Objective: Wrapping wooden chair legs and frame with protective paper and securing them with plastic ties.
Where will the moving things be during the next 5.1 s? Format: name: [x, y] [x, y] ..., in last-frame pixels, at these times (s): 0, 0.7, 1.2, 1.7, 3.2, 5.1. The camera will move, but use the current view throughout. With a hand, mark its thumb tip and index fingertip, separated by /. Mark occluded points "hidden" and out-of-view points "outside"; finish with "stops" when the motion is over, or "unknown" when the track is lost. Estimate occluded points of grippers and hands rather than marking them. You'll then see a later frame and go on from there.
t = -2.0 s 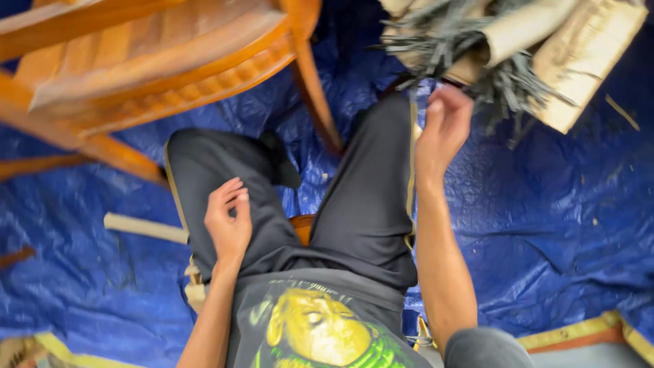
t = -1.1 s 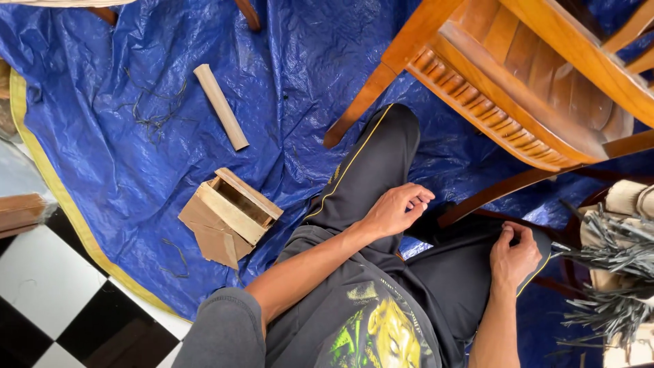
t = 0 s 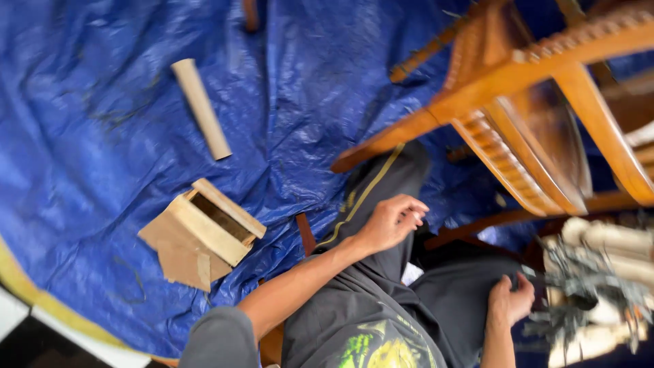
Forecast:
left hand: [417, 213]/[424, 210] [422, 218]/[427, 217] [427, 221]/[432, 218] [424, 216]/[427, 212] [414, 226]/[416, 223] [482, 249]/[486, 246]
right hand: [506, 275]/[520, 275] [496, 288]/[504, 285] [520, 301]/[529, 304] [554, 324]/[558, 341] [569, 256]/[564, 264] unknown

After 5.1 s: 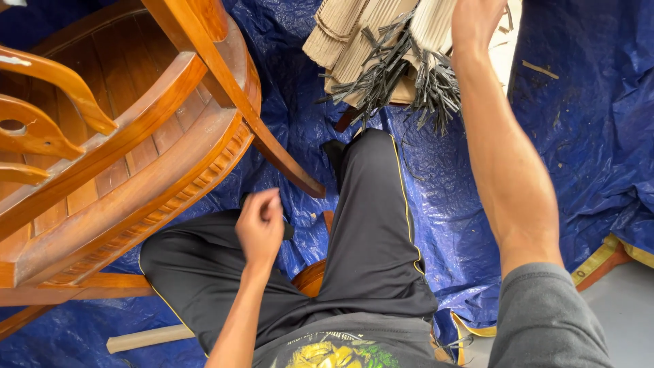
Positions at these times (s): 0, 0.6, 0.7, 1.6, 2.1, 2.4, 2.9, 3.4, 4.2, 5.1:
long notched corrugated paper strip: [370, 39] [374, 34] [369, 20] [276, 190] [280, 321] [229, 265] [110, 191] [116, 177] [101, 186] [96, 198]
left hand: [276, 199]/[276, 191] [341, 74]/[335, 72] [335, 58]/[329, 59] [307, 256]/[286, 252] [235, 331]/[202, 285] [181, 293]/[175, 268] [55, 250]/[46, 239] [43, 233]/[57, 217] [72, 212]/[38, 205] [107, 209]/[68, 202]

